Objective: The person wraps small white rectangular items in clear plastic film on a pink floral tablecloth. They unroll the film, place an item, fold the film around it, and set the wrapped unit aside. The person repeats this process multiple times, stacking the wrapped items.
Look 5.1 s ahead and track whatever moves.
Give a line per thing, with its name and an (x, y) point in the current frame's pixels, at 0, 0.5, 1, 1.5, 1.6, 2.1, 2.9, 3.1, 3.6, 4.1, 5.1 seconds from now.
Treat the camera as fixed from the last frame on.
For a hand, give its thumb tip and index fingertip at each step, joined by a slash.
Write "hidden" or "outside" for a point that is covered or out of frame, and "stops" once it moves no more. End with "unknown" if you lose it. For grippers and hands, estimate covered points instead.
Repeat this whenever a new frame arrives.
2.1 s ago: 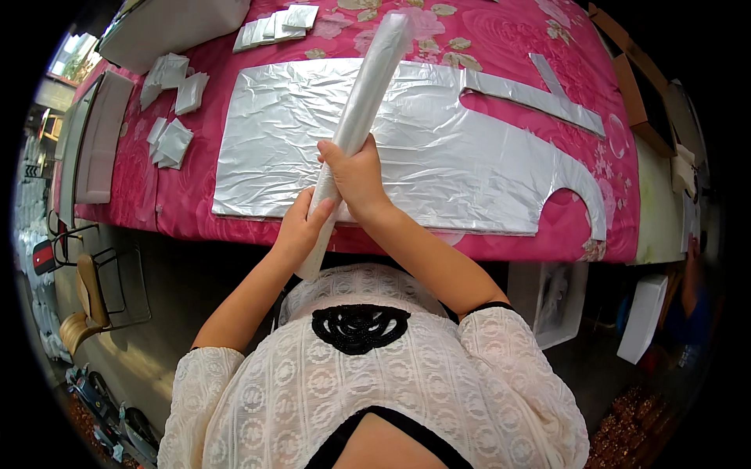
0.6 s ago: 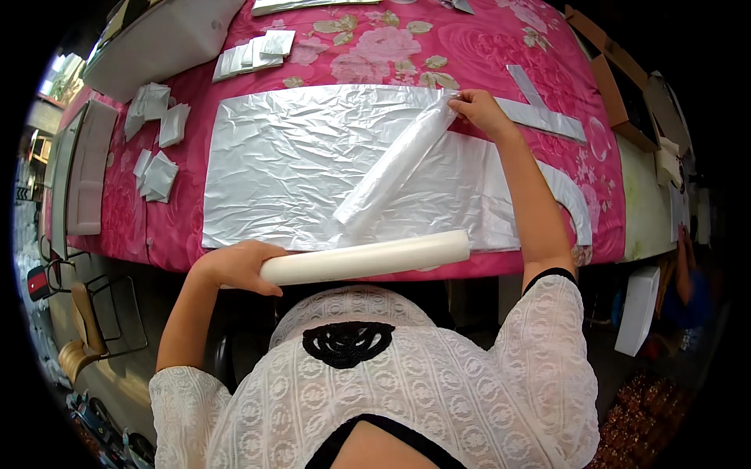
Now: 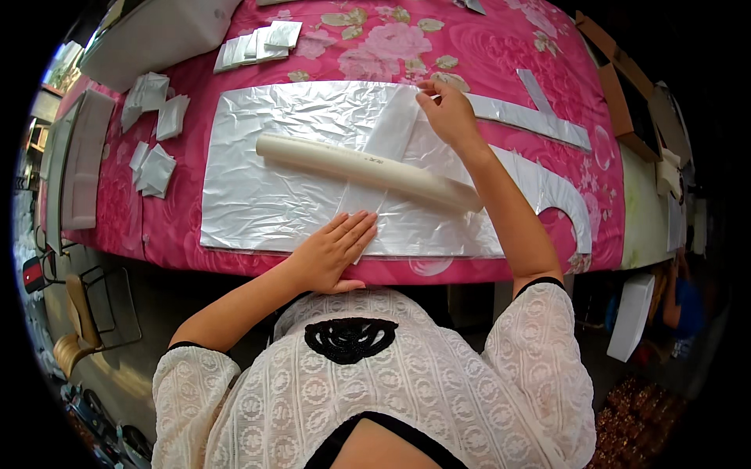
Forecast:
white roller tube: (373, 169) (485, 118) (374, 137) (376, 105) stops
thin translucent plastic apron: (381, 150) (381, 176) (374, 189) (376, 191) (374, 191) (375, 202) (379, 168) (380, 164) (372, 181) (380, 190) (292, 151)
left hand: (367, 284)/(372, 226) (374, 282)/(383, 224) (374, 279)/(390, 239) (350, 279)/(366, 262) (347, 278)/(362, 264) (354, 243)/(370, 211) (371, 206)/(374, 167) (362, 194)/(375, 170) (363, 207)/(352, 180) (391, 210)/(375, 158) (285, 284)/(287, 283)
right hand: (412, 106)/(414, 95) (497, 166)/(501, 139) (398, 143)/(383, 121) (397, 229)/(370, 213) (400, 236)/(374, 218) (394, 223)/(384, 210) (392, 188)/(383, 159) (401, 184)/(382, 165) (389, 190)/(390, 196) (387, 182)/(394, 197) (277, 284)/(264, 263)

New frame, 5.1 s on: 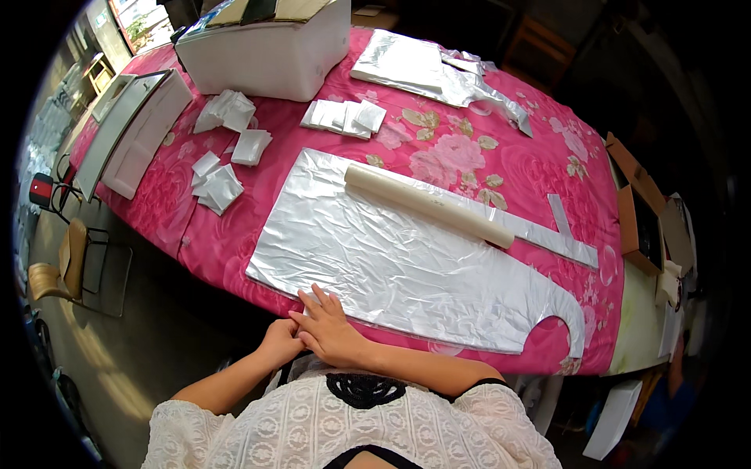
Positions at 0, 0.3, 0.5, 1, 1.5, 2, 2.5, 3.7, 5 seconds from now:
thin translucent plastic apron: (355, 224) (336, 207) (380, 121) (365, 112) hidden hidden hidden hidden hidden
stack of folded white plastic packets: (343, 117) (343, 117) (343, 117) (353, 125) (339, 194) (338, 194) (314, 177) (178, 117) (178, 117)
stack of folded white plastic packets: (250, 147) (250, 147) (250, 147) (250, 147) (250, 147) (250, 147) (250, 147) (250, 147) (239, 193)
pile of folded white plastic packets: (219, 189) (219, 189) (219, 189) (219, 189) (219, 189) (219, 189) (219, 189) (219, 189) (213, 214)
left hand: (309, 334)/(310, 334) (299, 214)/(295, 196) (305, 132)/(294, 118) (362, 115)/(343, 114) (351, 203)/(331, 163) (348, 211)/(324, 166) (312, 198)/(305, 174) (190, 155)/(178, 156) (211, 216)/(209, 214)
right hand: (305, 332)/(298, 310) (353, 208)/(355, 206) (381, 129)/(384, 130) (355, 126)/(367, 132) (342, 216)/(359, 165) (340, 215)/(354, 171) (326, 228)/(336, 188) (341, 254)/(347, 218) (231, 193)/(231, 170)

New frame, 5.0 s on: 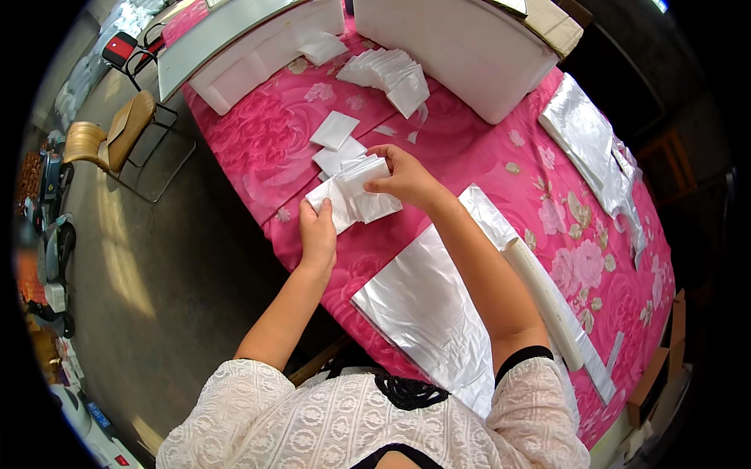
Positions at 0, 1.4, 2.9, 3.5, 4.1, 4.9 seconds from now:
pile of folded white plastic packets: (336, 203) (380, 244) (387, 240) stops
left hand: (325, 194)/(321, 187) (391, 275)/(327, 202) (393, 262)/(368, 195) (401, 260)/(356, 194) stops
right hand: (366, 186)/(373, 153) (381, 272)/(395, 215) (423, 205)/(411, 194) (434, 242)/(403, 189) (414, 227)/(412, 221) (435, 232)/(412, 176)

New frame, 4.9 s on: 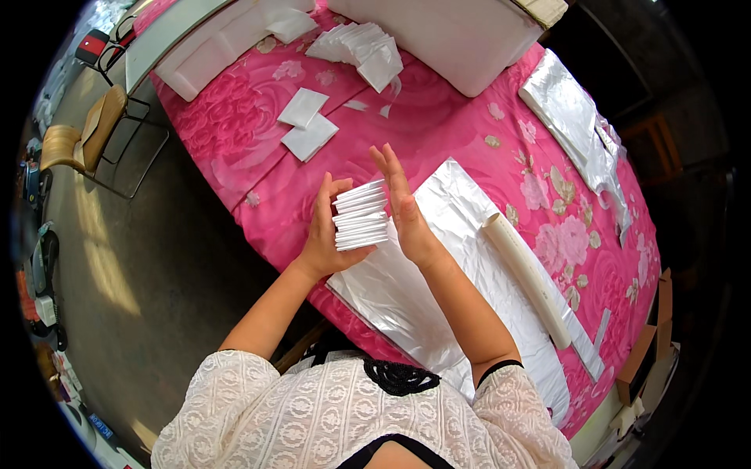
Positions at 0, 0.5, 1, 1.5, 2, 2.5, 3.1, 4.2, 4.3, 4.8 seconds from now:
white roller tube: (529, 279) (529, 279) (529, 279) (529, 279) (529, 279) (529, 279) (529, 279) (530, 301) (523, 311) (514, 363)
thin translucent plastic apron: (475, 281) (475, 281) (475, 281) (475, 281) (475, 281) (475, 281) (475, 281) (475, 281) (475, 281) (475, 310)
pile of folded white plastic packets: (360, 216) (371, 208) (276, 74) (257, 53) (263, 49) stops
folded white plastic square: (303, 108) (303, 108) (303, 108) (303, 108) (304, 108) (303, 133) (269, 60) hidden hidden hidden
folded white plastic square: (310, 137) (310, 137) (310, 137) (310, 137) (310, 137) (323, 136) (278, 58) hidden hidden hidden
left hand: (377, 243)/(329, 174) (370, 245)/(340, 182) (268, 86)/(267, 73) (249, 51)/(241, 32) (296, 112)/(280, 105) (301, 141)/(293, 128) (263, 63)/(256, 51) (467, 350)/(490, 328) (472, 354)/(497, 330) (481, 392)/(510, 373)
right hand: (411, 209)/(386, 150) (364, 231)/(358, 196) (350, 214)/(364, 169) (349, 212)/(365, 168) (350, 205)/(365, 166) (355, 201)/(365, 166) (357, 202)/(363, 170) (509, 347)/(533, 335) (501, 354)/(524, 340) (552, 401)/(561, 396)

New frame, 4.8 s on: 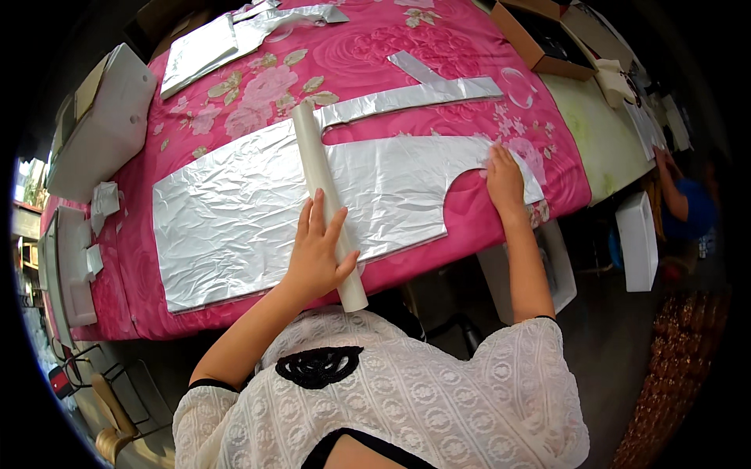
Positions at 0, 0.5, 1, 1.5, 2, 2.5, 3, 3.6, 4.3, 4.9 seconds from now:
white roller tube: (325, 202) (326, 209) (326, 204) (340, 211) (336, 215) (342, 217) (344, 213) (262, 240) (197, 262) (190, 253)
thin translucent plastic apron: (358, 199) (363, 184) (315, 198) (310, 203) (304, 198) (303, 196) (293, 200) (256, 200) (213, 207) (203, 185)
left hand: (352, 252)/(345, 209) (354, 243)/(349, 212) (177, 266)/(178, 261) (332, 238)/(316, 196) (338, 255)/(319, 203) (341, 257)/(322, 206) (269, 292)/(261, 254) (172, 300)/(167, 281) (210, 334)/(197, 321) (216, 331)/(226, 300)
right hand: (487, 162)/(491, 148) (387, 227)/(395, 220) (344, 302)/(371, 283) (361, 311)/(380, 300) (316, 176)/(337, 182) (317, 78)/(310, 77) (290, 232)/(274, 210) (234, 332)/(222, 314) (181, 294)/(169, 278) (153, 257)/(165, 246)

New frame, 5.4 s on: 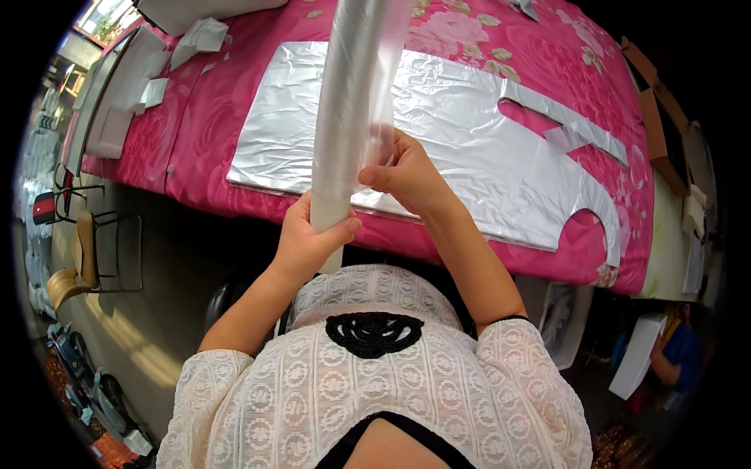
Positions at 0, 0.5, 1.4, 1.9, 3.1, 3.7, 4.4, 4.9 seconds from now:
white roller tube: (340, 123) (346, 129) (355, 159) (348, 205) (430, 165) (430, 170) (434, 165) (447, 87)
thin translucent plastic apron: (354, 88) (362, 94) (371, 124) (376, 171) (426, 145) (439, 136) (429, 134) (422, 174)
left hand: (357, 222)/(349, 201) (345, 230)/(365, 213) (345, 213)/(343, 220) (331, 260)/(331, 254) (395, 205)/(421, 174) (408, 261)/(430, 212) (414, 252)/(436, 224) (396, 250)/(418, 233)
right hand: (356, 174)/(351, 132) (366, 195)/(350, 180) (370, 197)/(373, 175) (419, 113)/(423, 118) (462, 83)/(467, 88) (435, 182)/(428, 152) (442, 173)/(425, 148) (444, 149)/(427, 129)

